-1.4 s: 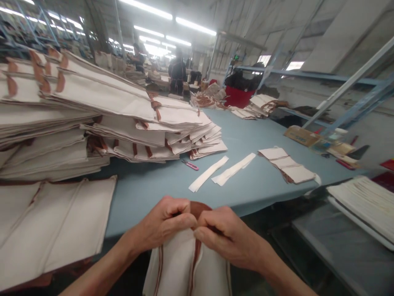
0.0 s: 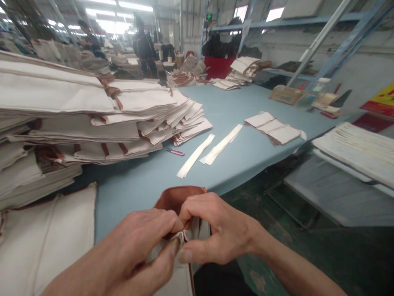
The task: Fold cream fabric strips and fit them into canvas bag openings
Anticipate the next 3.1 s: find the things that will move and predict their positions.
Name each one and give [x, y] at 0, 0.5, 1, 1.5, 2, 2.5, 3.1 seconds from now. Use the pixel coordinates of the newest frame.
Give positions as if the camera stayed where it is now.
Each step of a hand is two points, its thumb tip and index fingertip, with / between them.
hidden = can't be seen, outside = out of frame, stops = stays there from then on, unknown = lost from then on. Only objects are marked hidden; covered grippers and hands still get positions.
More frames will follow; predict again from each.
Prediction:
cream canvas bag with brown lining: [182, 243] [179, 259] [171, 268] [157, 268] [163, 266] [156, 265] [154, 276]
left hand: [172, 246]/[174, 258] [168, 241]/[160, 264] [167, 243]/[151, 266] [149, 239]/[153, 257] [145, 237]/[144, 255] [145, 236]/[138, 251] [146, 242]/[137, 266]
right hand: [170, 271]/[187, 239] [170, 260]/[189, 245] [169, 248]/[181, 250] [166, 241]/[176, 244] [162, 243]/[172, 245] [158, 226]/[159, 232] [156, 256]/[165, 256]

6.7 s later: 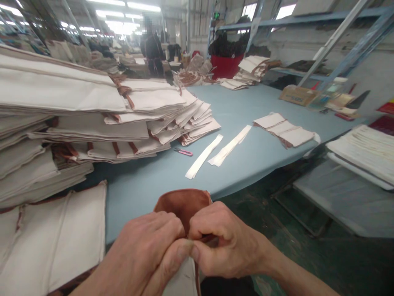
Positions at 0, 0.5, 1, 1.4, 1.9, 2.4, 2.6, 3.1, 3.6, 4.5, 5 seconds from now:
cream canvas bag with brown lining: [183, 245] [184, 236] [185, 228] [188, 262] [197, 256] [206, 257] [202, 259] [203, 264] [202, 269] [196, 274] [200, 280]

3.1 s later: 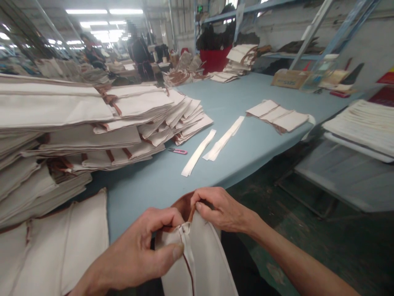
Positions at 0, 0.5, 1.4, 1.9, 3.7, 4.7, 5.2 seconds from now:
cream canvas bag with brown lining: [196, 255] [191, 259] [187, 264] [188, 269] [179, 241] [170, 245] [176, 233]
cream fabric strip: [198, 152] [198, 152] [198, 152] [198, 152] [198, 152] [191, 162] [196, 161]
left hand: [180, 245]/[174, 249] [175, 235]/[164, 246] [174, 234]/[161, 252] [171, 228]/[152, 259] [188, 225]/[171, 242] [176, 188]/[176, 191] [179, 186]/[175, 194]
right hand: [199, 206]/[193, 213] [181, 237]/[187, 225] [177, 234]/[182, 234] [169, 250]/[180, 232] [185, 178]/[186, 173] [176, 181]/[181, 186] [194, 159]/[196, 165]

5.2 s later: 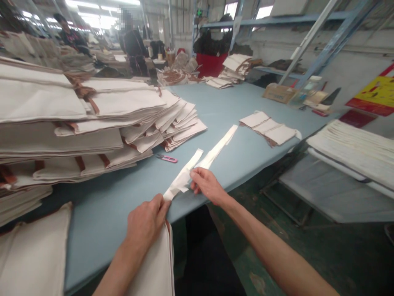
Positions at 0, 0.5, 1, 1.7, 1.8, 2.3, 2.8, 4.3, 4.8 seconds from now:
cream canvas bag with brown lining: [158, 265] [157, 258] [169, 250] [170, 236] [170, 237] [169, 243] [166, 248] [181, 222] [183, 221]
cream fabric strip: [187, 174] [186, 164] [187, 156] [180, 171] [179, 172] [183, 167] [174, 174] [192, 143] [221, 103]
left hand: [166, 203]/[161, 211] [165, 202]/[161, 213] [180, 199]/[178, 183] [180, 177]/[177, 176] [182, 178]/[179, 182] [176, 184]/[179, 181] [174, 199]/[174, 189] [167, 195]/[176, 184] [169, 194]/[176, 183]
right hand: [185, 172]/[187, 179] [193, 129]/[191, 135] [191, 140]/[190, 145] [179, 168]/[183, 175] [177, 169]/[182, 177] [180, 163]/[187, 167] [174, 163]/[176, 165] [200, 113]/[203, 112] [219, 91]/[221, 94]

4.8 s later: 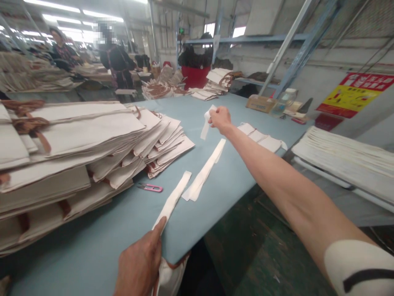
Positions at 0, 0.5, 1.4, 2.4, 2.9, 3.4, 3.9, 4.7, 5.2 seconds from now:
cream canvas bag with brown lining: [171, 275] outside outside outside outside outside outside hidden hidden
cream fabric strip: [207, 122] [159, 161] outside outside outside outside outside outside outside
left hand: [152, 239]/[162, 220] [143, 239]/[150, 227] outside/[163, 293] outside outside outside outside outside outside
right hand: [204, 111]/[206, 114] [165, 144]/[158, 156] unknown

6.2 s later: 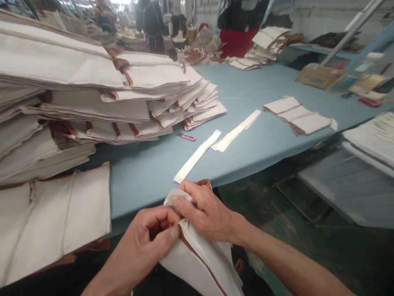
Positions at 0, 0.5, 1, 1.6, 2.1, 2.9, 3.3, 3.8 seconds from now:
cream canvas bag with brown lining: [200, 253] [192, 252] [187, 234] [190, 235] [194, 234] [196, 233] [195, 232] [194, 228]
cream fabric strip: [178, 196] [196, 177] [196, 220] [200, 226] [206, 223] [208, 224] [205, 223] [203, 219]
left hand: [183, 222]/[172, 243] [180, 233]/[173, 260] [186, 219]/[186, 233] [184, 219]/[190, 240] [189, 218]/[196, 235] [192, 217]/[198, 233] [187, 218]/[191, 238] [188, 215]/[193, 230]
right hand: [172, 198]/[186, 206] [187, 183]/[199, 196] [183, 220]/[195, 237] [192, 229]/[210, 243] [198, 222]/[213, 239] [199, 225]/[213, 242] [195, 224]/[214, 238] [192, 220]/[214, 234]

